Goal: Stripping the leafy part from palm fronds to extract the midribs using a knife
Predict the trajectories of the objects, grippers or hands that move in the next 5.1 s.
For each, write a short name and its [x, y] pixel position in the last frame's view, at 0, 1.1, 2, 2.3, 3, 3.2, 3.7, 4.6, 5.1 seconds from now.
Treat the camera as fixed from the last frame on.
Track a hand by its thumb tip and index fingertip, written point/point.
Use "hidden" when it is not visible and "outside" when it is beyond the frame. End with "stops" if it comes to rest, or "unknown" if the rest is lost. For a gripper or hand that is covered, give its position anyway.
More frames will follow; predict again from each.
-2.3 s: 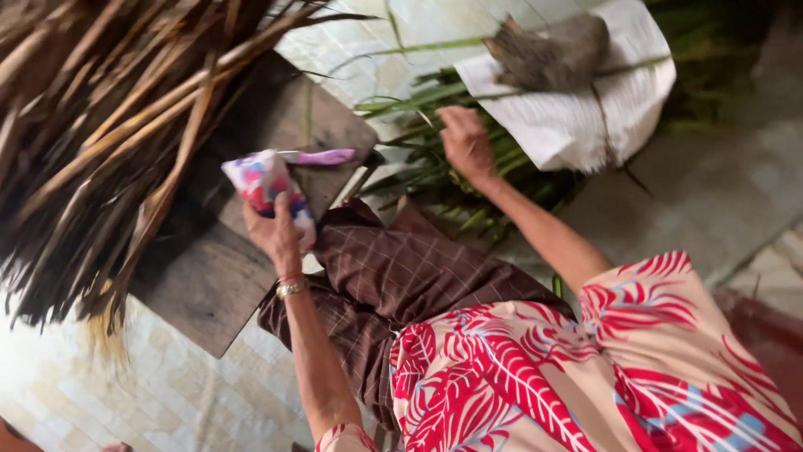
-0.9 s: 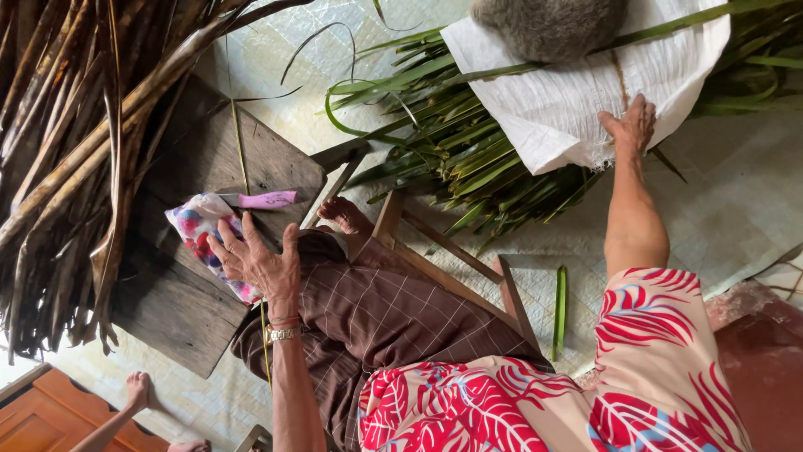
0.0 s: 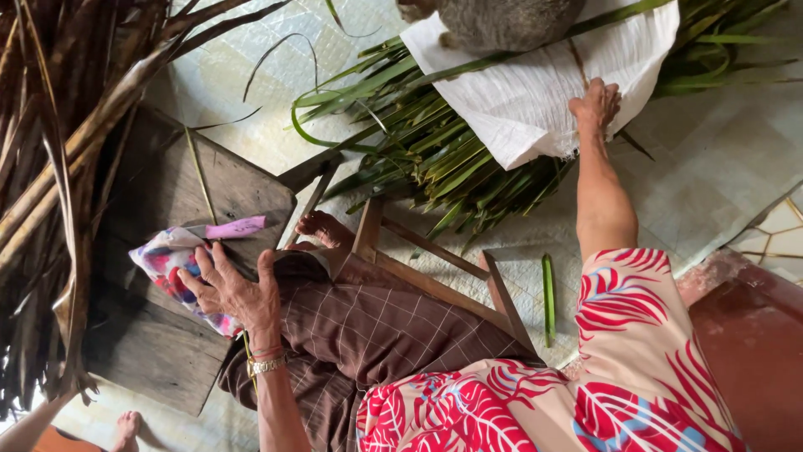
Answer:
bunch of green palm leaflets: [540, 44] [540, 44] [473, 28] [472, 38] [526, 103] [479, 119] [456, 60] [359, 25] [362, 18]
left hand: [272, 250]/[214, 244] [300, 184]/[238, 156] [302, 157]/[245, 133] [302, 151]/[248, 131] [297, 163]/[240, 141] [301, 165]/[242, 143] [298, 164]/[243, 138] [293, 133]/[250, 112] [289, 132]/[253, 112]
right hand: [580, 102]/[587, 91] [562, 68]/[583, 51] [442, 88]/[457, 63] [464, 84]/[470, 86] [468, 104]/[467, 100] [455, 105]/[467, 96] [423, 77]/[423, 75] [372, 64]/[370, 60] [374, 68]/[394, 65]

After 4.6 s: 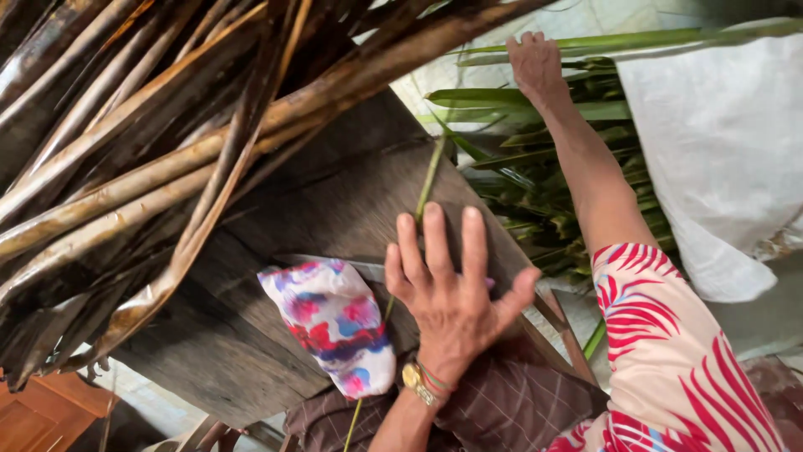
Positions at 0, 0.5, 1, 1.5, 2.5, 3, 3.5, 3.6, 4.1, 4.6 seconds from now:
purple-handled knife: [375, 271] [375, 271] [375, 271] [375, 271] [375, 271] [375, 271] [375, 271] [375, 271] [375, 271] [387, 247]
thin palm midrib: [427, 188] [427, 188] [427, 188] [427, 188] [427, 188] [427, 188] [427, 188] [427, 188] [382, 369] [382, 309]
bunch of green palm leaflets: [602, 44] [618, 34] [598, 38] [554, 72] outside [504, 423] outside outside [320, 288] [297, 329]
left hand: [535, 262]/[473, 210] [544, 274]/[481, 217] [554, 282]/[493, 223] [553, 263]/[490, 210] [542, 328]/[473, 296] [498, 341]/[437, 336] [428, 356]/[381, 367] [408, 362]/[372, 368] [380, 346]/[376, 341] [345, 368]/[333, 372]
right hand: [519, 51]/[518, 45] [512, 52]/[541, 55] [503, 89]/[535, 64] [496, 88]/[505, 92] [727, 151]/[724, 136] unknown

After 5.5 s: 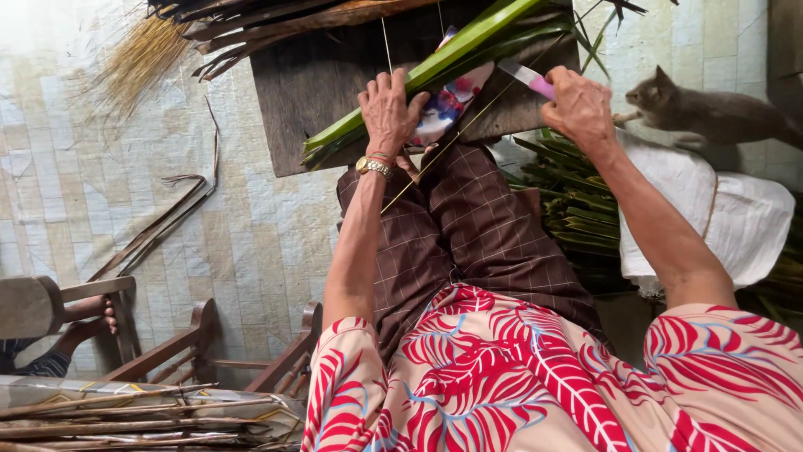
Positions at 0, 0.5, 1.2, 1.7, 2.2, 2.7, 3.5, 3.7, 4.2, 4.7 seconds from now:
purple-handled knife: [531, 79] [571, 130] [621, 56] outside [607, 50] [558, 122] [532, 147] [510, 161] [510, 191] [492, 235]
thin palm midrib: [458, 136] [452, 139] [447, 71] [420, 75] [393, 112] [382, 115] [373, 121] [398, 132] [467, 200] [472, 219]
bunch of green palm leaflets: [433, 69] [421, 79] [445, 51] [457, 35] [422, 89] [400, 120] [344, 252] stops
left hand: [426, 93]/[401, 72] [428, 173]/[415, 173] [409, 85]/[406, 88] [362, 98]/[373, 70] [357, 137]/[357, 128] [359, 140]/[353, 121] [349, 143]/[350, 139] [374, 161]/[374, 156] [440, 223]/[441, 218] [464, 233]/[466, 228]
right hand: [553, 88]/[557, 86] [579, 163]/[586, 145] [607, 70]/[615, 61] outside [588, 63]/[596, 45] [548, 133]/[549, 129] [525, 156]/[525, 155] [504, 176]/[505, 156] [503, 206]/[502, 180] [485, 247]/[481, 213]

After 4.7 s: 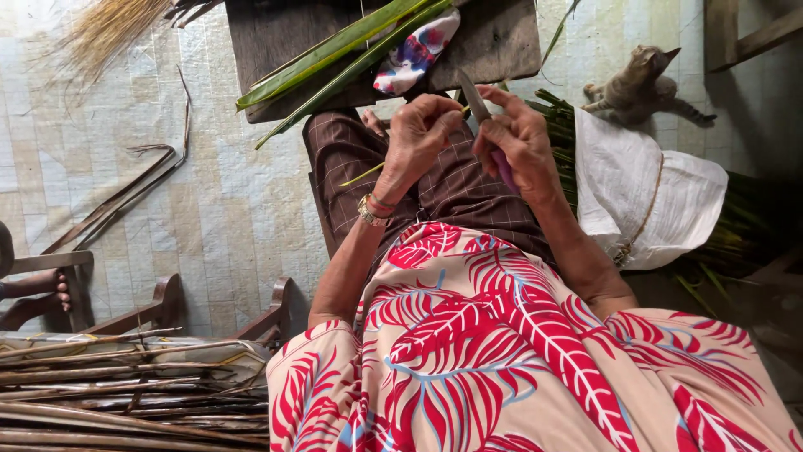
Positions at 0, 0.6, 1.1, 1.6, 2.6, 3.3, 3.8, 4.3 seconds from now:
purple-handled knife: [486, 124] [554, 85] [483, 136] [477, 144] [483, 148] [488, 141] [489, 139] [519, 115]
thin palm midrib: [464, 110] [485, 108] [516, 103] [523, 90] [516, 89] [521, 87] [518, 88] [526, 84]
left hand: [458, 118]/[460, 113] [436, 145]/[438, 142] [459, 138]/[457, 137] [472, 134]/[468, 135] [472, 136]/[473, 137] [469, 146]/[473, 138] [468, 147]/[471, 139] [458, 164]/[455, 160]
right hand: [482, 125]/[477, 91] [551, 78]/[545, 60] [484, 135]/[479, 121] [478, 149]/[470, 121] [485, 148]/[477, 125] [491, 141]/[481, 120] [490, 137]/[479, 115] [525, 103]/[512, 88]

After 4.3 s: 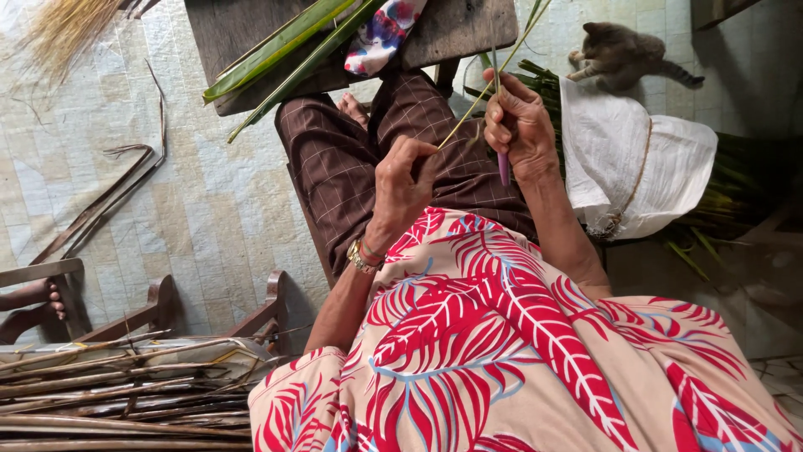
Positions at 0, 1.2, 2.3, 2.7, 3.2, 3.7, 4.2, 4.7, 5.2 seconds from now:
purple-handled knife: [498, 100] [477, 136] [571, 71] [460, 139] [487, 141] [537, 102] [538, 101] [525, 102] [516, 111]
thin palm midrib: [502, 68] [528, 68] [521, 82] [538, 76] [527, 77] [530, 92] [516, 101] [493, 117] [477, 130]
left hand: [437, 158]/[434, 153] [458, 133]/[459, 130] [408, 156]/[406, 151] [446, 136]/[447, 131] [443, 149]/[445, 146] [425, 169]/[426, 174] [400, 183]/[403, 189] [440, 160]/[441, 157] [459, 148]/[466, 148]
right hand: [503, 87]/[489, 73] [475, 127]/[469, 119] [575, 52]/[568, 43] [460, 136]/[453, 124] [479, 127]/[471, 118] [541, 93]/[527, 87] [541, 93]/[530, 83] [529, 97]/[519, 89] [518, 104]/[507, 96]

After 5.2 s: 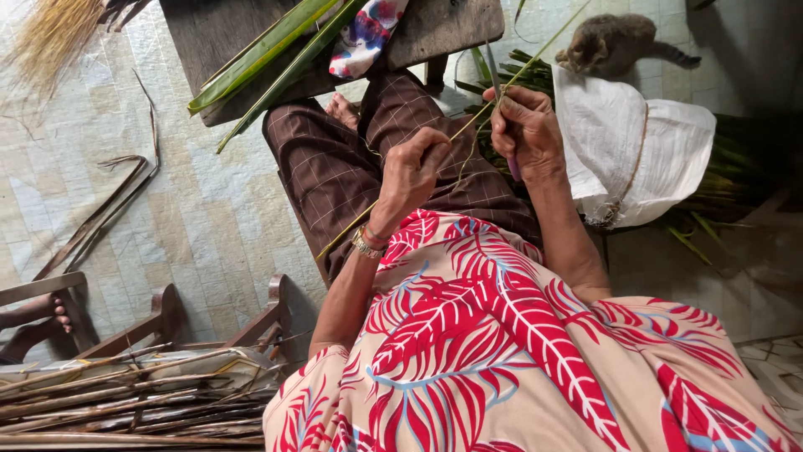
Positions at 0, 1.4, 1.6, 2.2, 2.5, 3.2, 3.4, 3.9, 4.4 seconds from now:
purple-handled knife: [501, 107] [525, 90] [544, 80] [546, 67] [575, 53] [572, 48] [474, 115] [562, 58] [476, 107]
thin palm midrib: [462, 129] [450, 137] [433, 146] [404, 156] [352, 173] [388, 114] [434, 121] [436, 126] [450, 109]
left hand: [444, 149]/[451, 148] [425, 161]/[427, 165] [402, 172]/[404, 176] [365, 189]/[367, 194] [324, 203]/[327, 204] [386, 128]/[387, 125] [435, 120]/[438, 117] [392, 164]/[392, 165] [404, 153]/[407, 154]
right hand: [502, 100]/[490, 93] [528, 81]/[514, 75] [546, 69]/[535, 61] [551, 53]/[538, 43] [582, 27]/[572, 15] [571, 50]/[572, 32] [471, 124]/[462, 95] [557, 42]/[556, 29] [471, 103]/[465, 94]

